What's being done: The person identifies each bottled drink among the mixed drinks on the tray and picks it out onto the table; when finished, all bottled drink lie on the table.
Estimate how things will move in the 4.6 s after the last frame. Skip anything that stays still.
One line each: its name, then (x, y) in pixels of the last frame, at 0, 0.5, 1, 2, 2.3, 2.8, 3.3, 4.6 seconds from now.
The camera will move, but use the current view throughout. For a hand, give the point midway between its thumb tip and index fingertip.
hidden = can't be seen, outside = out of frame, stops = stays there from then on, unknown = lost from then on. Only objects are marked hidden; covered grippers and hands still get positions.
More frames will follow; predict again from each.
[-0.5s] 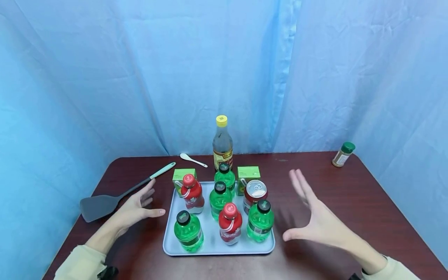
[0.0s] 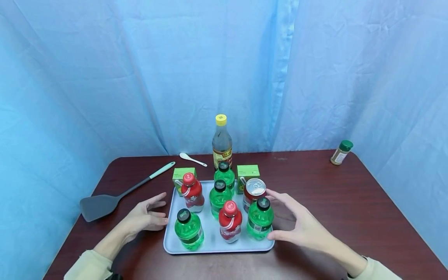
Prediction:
green soda bottle with black cap: (260, 220) (260, 219) (260, 220) (261, 220) (263, 219) (285, 198) (291, 174) (289, 168)
right hand: (270, 210) (264, 213) (262, 216) (263, 216) (266, 215) (288, 196) (296, 170) (293, 163)

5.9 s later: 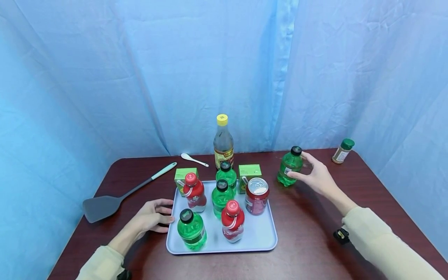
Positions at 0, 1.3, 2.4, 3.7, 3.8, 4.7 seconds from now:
right hand: (295, 161) (260, 202) (237, 216) (235, 216) (235, 216) (238, 218)

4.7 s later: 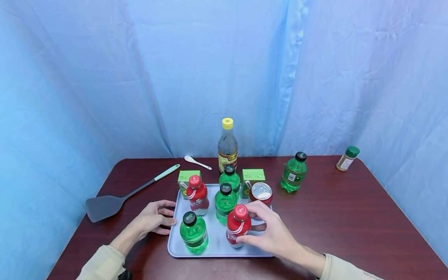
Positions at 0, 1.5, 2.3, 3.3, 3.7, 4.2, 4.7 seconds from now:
red drink bottle with red cap: (239, 226) (314, 185) (322, 172) stops
right hand: (241, 223) (321, 180) (328, 168) stops

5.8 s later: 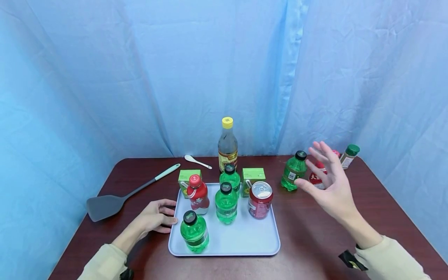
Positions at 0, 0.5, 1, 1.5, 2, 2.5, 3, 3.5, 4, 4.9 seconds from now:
green soda bottle with black cap: (226, 203) (226, 203) (226, 203) (226, 203) (226, 203) (226, 204) (224, 209) (224, 214) stops
right hand: (310, 163) (264, 186) (239, 200) (233, 196) (230, 194) (228, 195) (227, 200) (227, 207) stops

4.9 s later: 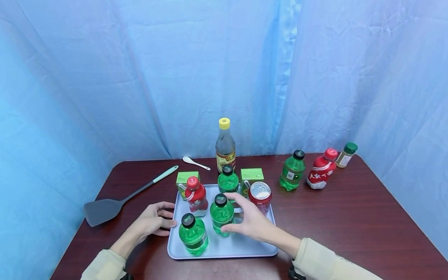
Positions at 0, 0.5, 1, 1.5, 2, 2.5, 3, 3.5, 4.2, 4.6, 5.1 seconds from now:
green soda bottle with black cap: (222, 215) (224, 219) (239, 207) (262, 202) (287, 195) (323, 185) (348, 175) (357, 170) stops
right hand: (225, 209) (227, 212) (241, 204) (265, 198) (292, 190) (330, 181) (353, 168) (361, 164) stops

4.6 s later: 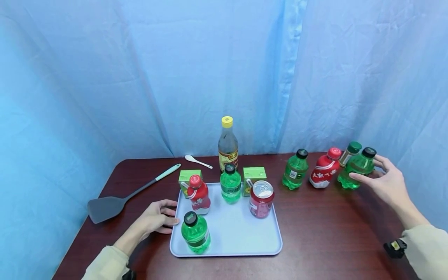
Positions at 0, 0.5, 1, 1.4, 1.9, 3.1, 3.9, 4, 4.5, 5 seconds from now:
right hand: (363, 163) (365, 164) (363, 163) (363, 163) (377, 151) (254, 198) (208, 222) (206, 222) (200, 222) (198, 222)

